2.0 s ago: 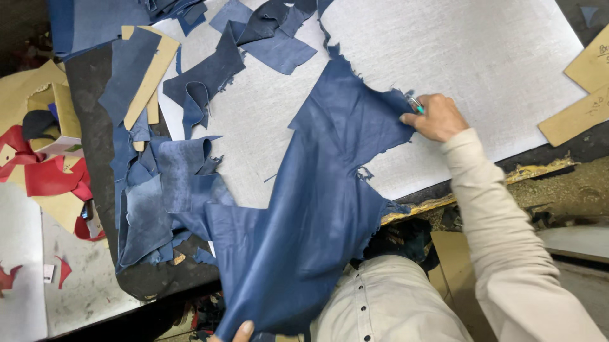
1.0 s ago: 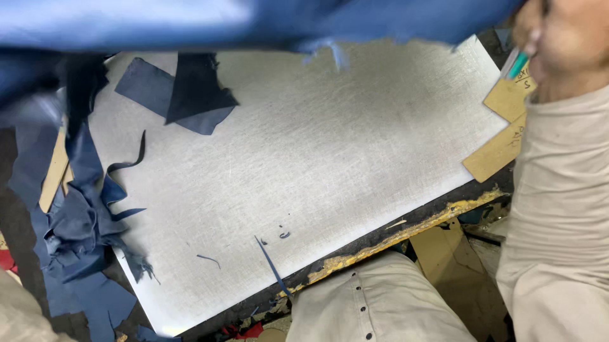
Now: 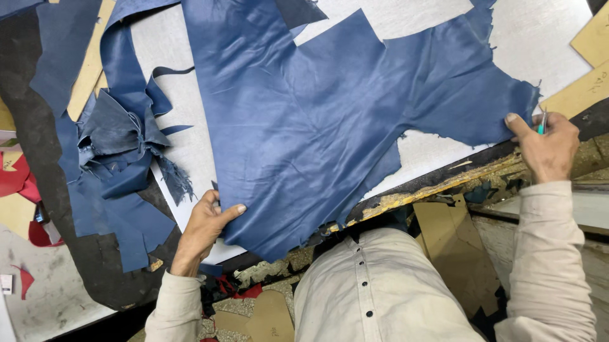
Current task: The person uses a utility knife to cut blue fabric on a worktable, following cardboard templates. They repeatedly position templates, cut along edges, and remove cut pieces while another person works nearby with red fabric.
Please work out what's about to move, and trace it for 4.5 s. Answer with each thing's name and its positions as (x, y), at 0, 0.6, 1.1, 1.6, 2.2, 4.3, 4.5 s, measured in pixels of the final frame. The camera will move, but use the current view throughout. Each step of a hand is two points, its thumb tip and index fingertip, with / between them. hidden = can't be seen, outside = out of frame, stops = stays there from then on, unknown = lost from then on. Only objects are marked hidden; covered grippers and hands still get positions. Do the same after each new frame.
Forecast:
large blue leather hide: (309, 123) (362, 96) (376, 81) (355, 95) (355, 95) (315, 53) (402, 90)
teal utility knife: (542, 123) (535, 151) (533, 160) (492, 211) (471, 162) hidden hidden
left hand: (241, 203)/(233, 195) (421, 121)/(375, 79) (398, 123)/(376, 76) (357, 211)/(347, 173) (355, 192)/(356, 185) (152, 142)/(115, 129) (269, 190)/(262, 185)
right hand: (511, 124)/(522, 127) (514, 133)/(527, 139) (513, 142)/(527, 133) (482, 181)/(473, 172) (453, 164)/(449, 154) outside (531, 6)/outside

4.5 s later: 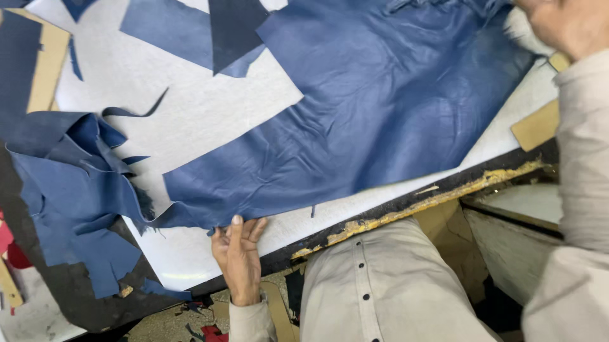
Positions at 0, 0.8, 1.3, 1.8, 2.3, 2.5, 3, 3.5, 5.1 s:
large blue leather hide: (371, 109) (360, 118) (350, 115) (372, 114) (375, 117) (360, 101) (358, 96) (363, 111) (363, 111)
teal utility knife: hidden (499, 139) outside (507, 102) (586, 113) (582, 136) (520, 159) (486, 151) (392, 188)
left hand: (237, 216)/(231, 209) (299, 194)/(252, 177) (509, 165)/(483, 106) (216, 183)/(165, 177) (229, 182)/(178, 174) (363, 159)/(324, 122) (463, 128)/(446, 63) (391, 142)/(351, 93) unknown
right hand: (513, 13)/outside (496, 114)/(497, 122) (574, 124)/(573, 120) (481, 106)/(495, 99) (547, 115)/(575, 109) (557, 122)/(575, 119) (502, 140)/(520, 120) (462, 146)/(485, 121) (376, 184)/(380, 167)

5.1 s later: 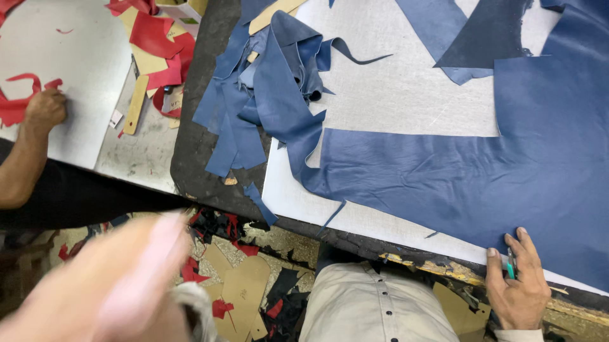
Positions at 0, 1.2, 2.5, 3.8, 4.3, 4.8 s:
teal utility knife: (510, 267) (426, 242) (426, 256) hidden hidden (411, 220)
dark blue leather panel: hidden (315, 3) outside outside stops
cardboard template with curved end: (276, 13) (276, 13) outside hidden outside outside
cardboard template with hole: hidden hidden hidden hidden outside (223, 43)
narrow blue leather strip: hidden hidden (251, 16) hidden outside (204, 15)
right hand: (495, 252)/(510, 242) (423, 225)/(434, 222) (426, 236)/(438, 233) unknown

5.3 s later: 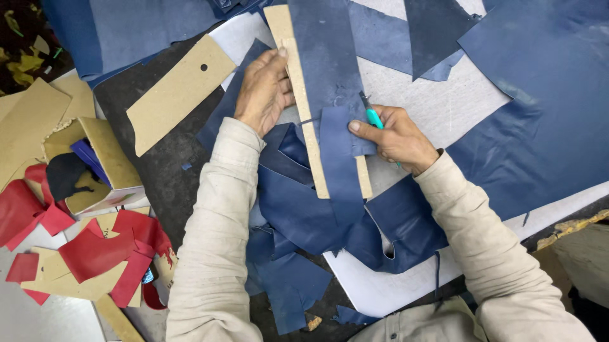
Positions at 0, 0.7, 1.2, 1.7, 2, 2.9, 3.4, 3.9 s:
teal utility knife: (373, 116) (505, 125) (524, 168) outside (451, 104) (424, 137) (417, 142) (428, 101)
mottled blue leather panel: (328, 62) (434, 89) (495, 130) outside (378, 105) (368, 125) (363, 115) (369, 69)
cardboard template with hole: (306, 119) (331, 109) (336, 107) (377, 125) (377, 125) (370, 99) (366, 86) (357, 94)
long cardboard template with hole: (278, 24) (286, 39) (293, 53) (333, 94) stops
narrow blue leather strip: (340, 163) (368, 156) (368, 156) (350, 114) (296, 229) hidden hidden hidden
left hand: (287, 57)/(297, 57) (301, 76)/(260, 42) (402, 159)/(408, 123) (318, 122)/(337, 120) (289, 208)/(292, 208) (333, 102)/(309, 67) (331, 83)/(313, 62) (328, 116)/(318, 83)
right hand: (350, 125)/(353, 133) (476, 124)/(468, 114) (518, 157)/(518, 163) outside (425, 116)/(421, 116) (400, 147)/(421, 124) (393, 164)/(417, 130) (405, 114)/(412, 112)

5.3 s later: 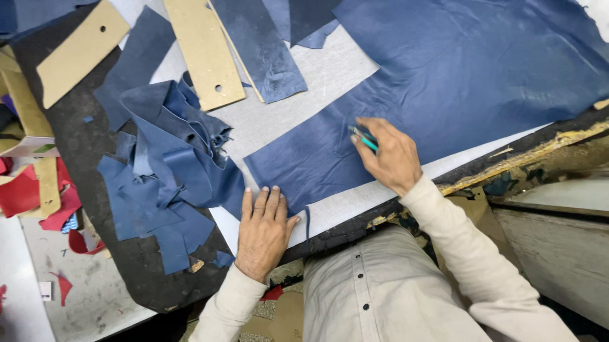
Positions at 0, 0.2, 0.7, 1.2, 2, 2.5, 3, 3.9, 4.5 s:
teal utility knife: (365, 141) (310, 88) (315, 46) (281, 79) (438, 123) (397, 132) (377, 143) (399, 146) (270, 182)
mottled blue leather panel: (259, 46) (259, 46) (252, 20) (265, 80) stops
cardboard template with hole: (240, 62) (240, 62) (240, 62) (264, 78) (348, 156) (325, 139) (312, 141) (323, 136) (323, 136)
left hand: (298, 217)/(282, 194) (286, 203)/(275, 188) (262, 126)/(252, 108) (291, 201)/(276, 184) (271, 195)/(264, 192) (286, 196)/(272, 180) (272, 199)/(262, 176) (249, 182)/(233, 144) (303, 148)/(339, 131)
right hand: (355, 137)/(360, 119) (299, 99)/(319, 76) (302, 50)/(314, 49) (271, 103)/(302, 75) (409, 140)/(404, 136) (377, 131)/(384, 112) (378, 141)/(369, 122) (391, 147)/(403, 120) (276, 194)/(275, 176)

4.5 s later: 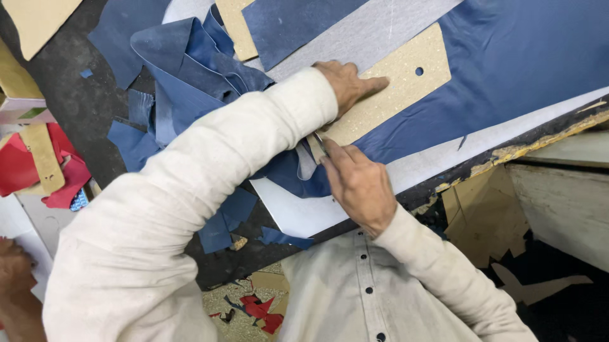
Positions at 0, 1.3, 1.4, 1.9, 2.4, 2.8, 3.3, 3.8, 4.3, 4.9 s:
teal utility knife: (322, 145) (392, 143) (397, 133) (541, 40) (457, 55) (435, 33) (492, 97) outside (411, 49) (500, 63)
mottled blue leather panel: (295, 24) (295, 24) (295, 24) (295, 24) (295, 24) (295, 24) (295, 24) (295, 24) outside (406, 102)
cardboard template with hole: (390, 87) (390, 87) (390, 87) (390, 87) (390, 87) (390, 87) (390, 87) (356, 99) (304, 71) (298, 72)
left hand: (347, 103)/(390, 81) (349, 108)/(384, 90) (344, 106)/(379, 92) (326, 113)/(369, 99) (332, 115)/(372, 91) (332, 122)/(372, 94) (338, 110)/(365, 75) (327, 150)/(323, 95) (333, 79)/outside (366, 146)/(363, 135)
right hand: (329, 159)/(328, 138) (346, 177)/(331, 161) (355, 167)/(340, 154) (475, 83)/(459, 72) (458, 70)/(465, 48) (445, 64)/(445, 37) (487, 110)/(495, 91) outside (409, 57)/(404, 31) (465, 67)/(460, 51)

